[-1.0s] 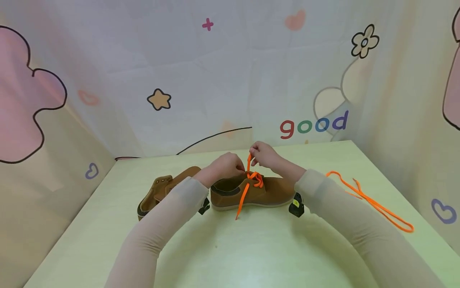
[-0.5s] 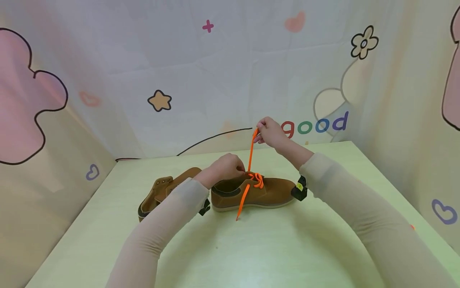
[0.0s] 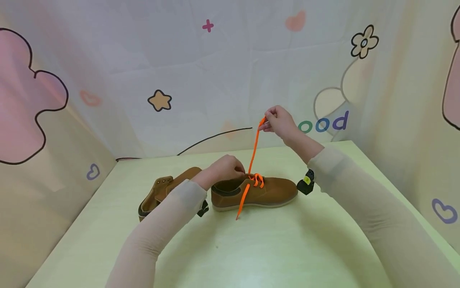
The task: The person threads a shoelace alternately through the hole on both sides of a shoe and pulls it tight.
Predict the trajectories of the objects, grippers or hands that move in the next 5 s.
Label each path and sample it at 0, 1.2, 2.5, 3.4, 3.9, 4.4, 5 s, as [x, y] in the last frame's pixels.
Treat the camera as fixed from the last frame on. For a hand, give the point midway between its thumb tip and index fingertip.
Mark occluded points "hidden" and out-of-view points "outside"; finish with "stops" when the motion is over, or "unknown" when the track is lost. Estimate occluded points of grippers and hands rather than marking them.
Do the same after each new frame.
brown shoe: [254, 194] [255, 194] [294, 154] stops
orange shoelace: [252, 174] [253, 180] [293, 143] stops
brown shoe: [166, 191] [166, 191] [166, 191] [166, 191] [175, 196] [212, 197] [251, 195]
orange shoelace: [359, 189] [359, 189] [359, 189] [359, 189] hidden hidden [314, 205]
left hand: [245, 173] [229, 185] [270, 151] [176, 179] [173, 188] [207, 186] [243, 180]
right hand: [264, 118] [292, 178] [291, 222] unknown

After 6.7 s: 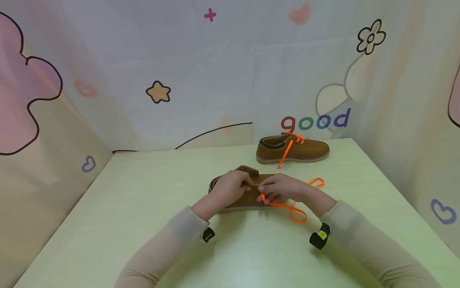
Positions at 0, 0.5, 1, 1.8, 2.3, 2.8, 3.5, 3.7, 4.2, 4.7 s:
orange shoelace: [293, 206] [293, 205] [283, 191] [280, 190] [284, 192] [281, 196] [280, 195] [279, 194] [271, 189] [265, 188]
left hand: [252, 184] [252, 185] [253, 186] [248, 163] [252, 170] stops
right hand: [258, 188] [261, 183] [289, 123] [289, 124] [264, 174] [259, 173] [256, 170] [256, 168] [261, 139] [263, 115]

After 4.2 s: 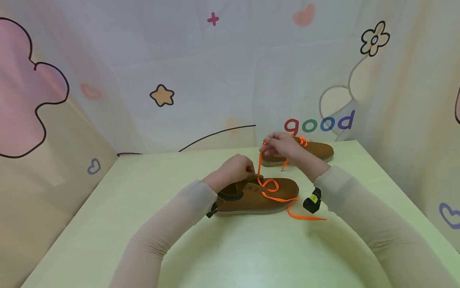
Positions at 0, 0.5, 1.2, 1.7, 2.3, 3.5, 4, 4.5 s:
orange shoelace: [275, 192] [269, 191] [266, 190] [266, 190] [266, 191] [269, 177] [280, 198] [278, 198]
left hand: [253, 172] [253, 174] [254, 175] [253, 172] [253, 173] [252, 186] stops
right hand: [264, 141] [267, 118] [267, 104] [260, 112] [268, 117] [260, 189] [257, 189] [259, 185]

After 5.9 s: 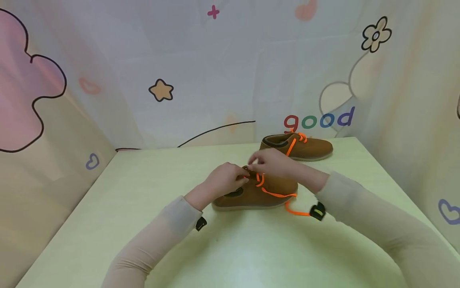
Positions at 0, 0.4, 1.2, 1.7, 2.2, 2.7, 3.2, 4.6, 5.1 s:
orange shoelace: [270, 190] [277, 194] [275, 193] [277, 194] [276, 192] [274, 189] [268, 187] [259, 171] [259, 168]
left hand: [249, 178] [246, 165] stops
right hand: [250, 167] [312, 213] [298, 161] [310, 200] [306, 170] [263, 159] [254, 165] [263, 137] [267, 120]

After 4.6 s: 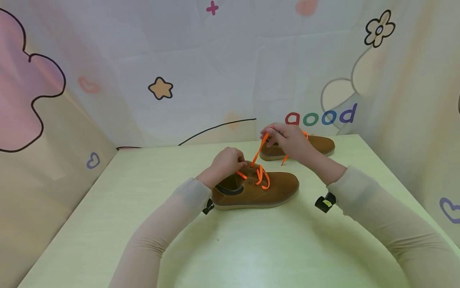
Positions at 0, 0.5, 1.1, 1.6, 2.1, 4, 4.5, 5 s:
orange shoelace: [259, 170] [259, 167] [260, 169] [259, 177] [261, 183] [259, 186] [258, 183] [258, 178]
left hand: [247, 164] [248, 164] [249, 175] [250, 178] [250, 179] [228, 171] [224, 174] [238, 166]
right hand: [264, 135] [268, 117] [268, 136] [255, 173] [252, 177] [264, 185] [232, 166] [248, 141]

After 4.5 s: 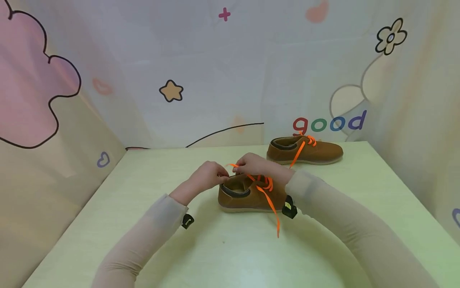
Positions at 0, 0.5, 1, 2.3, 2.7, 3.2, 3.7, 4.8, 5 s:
brown shoe: [257, 195] [262, 193] [260, 195] [260, 196] [260, 195] [261, 195] [261, 195] [268, 193] [280, 188]
orange shoelace: [264, 187] [265, 182] [265, 187] [262, 193] [263, 186] [264, 183] [263, 180] [270, 183] [282, 178]
left hand: [231, 177] [245, 170] [253, 169] [252, 169] [253, 168] [253, 168] [253, 169] [241, 183] [253, 180]
right hand: [239, 170] [256, 145] [263, 172] [257, 171] [253, 168] [256, 163] [267, 128] [299, 180] [315, 186]

